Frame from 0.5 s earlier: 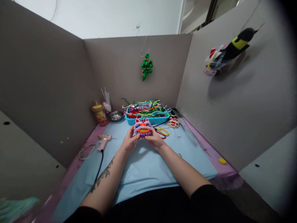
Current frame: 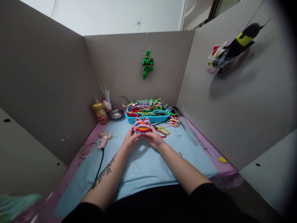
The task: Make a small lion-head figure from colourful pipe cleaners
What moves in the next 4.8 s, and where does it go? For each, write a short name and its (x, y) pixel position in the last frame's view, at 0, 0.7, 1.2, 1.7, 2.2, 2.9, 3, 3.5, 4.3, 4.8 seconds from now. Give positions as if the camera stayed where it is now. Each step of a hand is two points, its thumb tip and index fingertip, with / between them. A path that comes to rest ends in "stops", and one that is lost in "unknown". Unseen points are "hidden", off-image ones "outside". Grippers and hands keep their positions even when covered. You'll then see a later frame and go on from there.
colourful pipe-cleaner lion head: (142, 128) (142, 127) (143, 127) (142, 127) (144, 125) (143, 126) (143, 127) (133, 124) (133, 125) (144, 127)
left hand: (140, 134)/(138, 124) (140, 132)/(139, 125) (138, 131)/(138, 124) (138, 131)/(138, 123) (137, 129)/(138, 124) (140, 131)/(138, 126) (138, 129)/(138, 127) (128, 126)/(134, 123) (128, 127)/(136, 124) (136, 129)/(138, 125)
right hand: (145, 134)/(145, 122) (147, 131)/(145, 122) (149, 129)/(147, 121) (148, 133)/(145, 122) (149, 127)/(148, 120) (147, 128)/(149, 123) (148, 126)/(148, 123) (158, 121)/(149, 120) (148, 129)/(148, 128) (145, 134)/(145, 121)

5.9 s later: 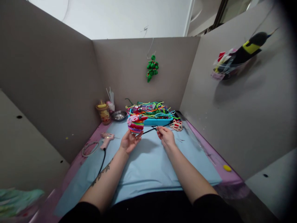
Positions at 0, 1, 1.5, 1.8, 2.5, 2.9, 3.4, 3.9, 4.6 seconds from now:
colourful pipe-cleaner lion head: (136, 125) (136, 125) (137, 125) (141, 127) (143, 130) (147, 132) stops
left hand: (131, 128)/(136, 125) (129, 128)/(136, 125) (137, 133)/(134, 125) (142, 137)/(133, 124) (144, 141)/(135, 127) (144, 141)/(139, 128) (144, 142)/(142, 129) stops
right hand: (158, 127)/(158, 128) (152, 132)/(155, 133) (152, 130)/(151, 133) (153, 128)/(151, 132) (162, 125)/(155, 123) (159, 127)/(153, 123) (154, 130)/(155, 126) (155, 129)/(157, 126) (167, 122)/(157, 124)

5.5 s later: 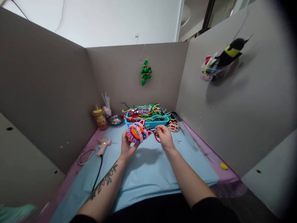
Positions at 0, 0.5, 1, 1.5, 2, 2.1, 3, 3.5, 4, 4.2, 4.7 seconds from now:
colourful pipe-cleaner lion head: (137, 133) (125, 128) (121, 128) (134, 130) (139, 132) (140, 132) (140, 134) (142, 135) stops
left hand: (140, 143)/(130, 131) (131, 135)/(120, 129) (127, 134)/(121, 131) (137, 137)/(131, 131) (137, 136)/(135, 131) (138, 137)/(135, 130) (139, 138)/(135, 131) (134, 136)/(135, 134) (136, 137)/(134, 137) stops

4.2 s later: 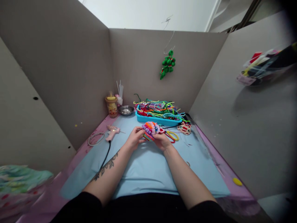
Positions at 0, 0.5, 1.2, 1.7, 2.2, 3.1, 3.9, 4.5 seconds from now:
right hand: (152, 135)/(150, 127) (153, 134)/(150, 125) (152, 130)/(151, 124) (151, 132)/(151, 123) (150, 133)/(150, 125) (151, 131)/(150, 123) (150, 131)/(149, 124) (161, 127)/(155, 123)

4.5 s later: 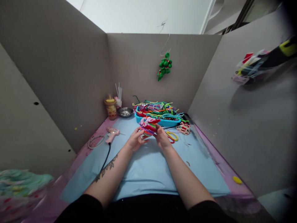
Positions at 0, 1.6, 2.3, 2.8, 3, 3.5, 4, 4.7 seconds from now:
left hand: (146, 130)/(145, 127) (146, 129)/(149, 130) (150, 134)/(148, 128) stops

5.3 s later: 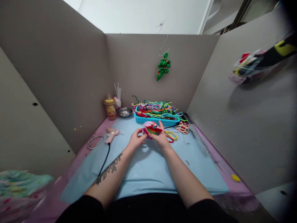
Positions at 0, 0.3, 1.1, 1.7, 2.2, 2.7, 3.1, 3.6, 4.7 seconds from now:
colourful pipe-cleaner lion head: (151, 129) (151, 130) (152, 129) (152, 129) (152, 129) (152, 129) (150, 128) (149, 127) (147, 124)
right hand: (149, 133)/(159, 120) (149, 133)/(159, 120) (149, 132)/(158, 121) (149, 132)/(159, 121) (149, 132)/(158, 121) (153, 127)/(153, 123) (156, 126)/(152, 126) (154, 127)/(154, 126) (157, 126)/(154, 124)

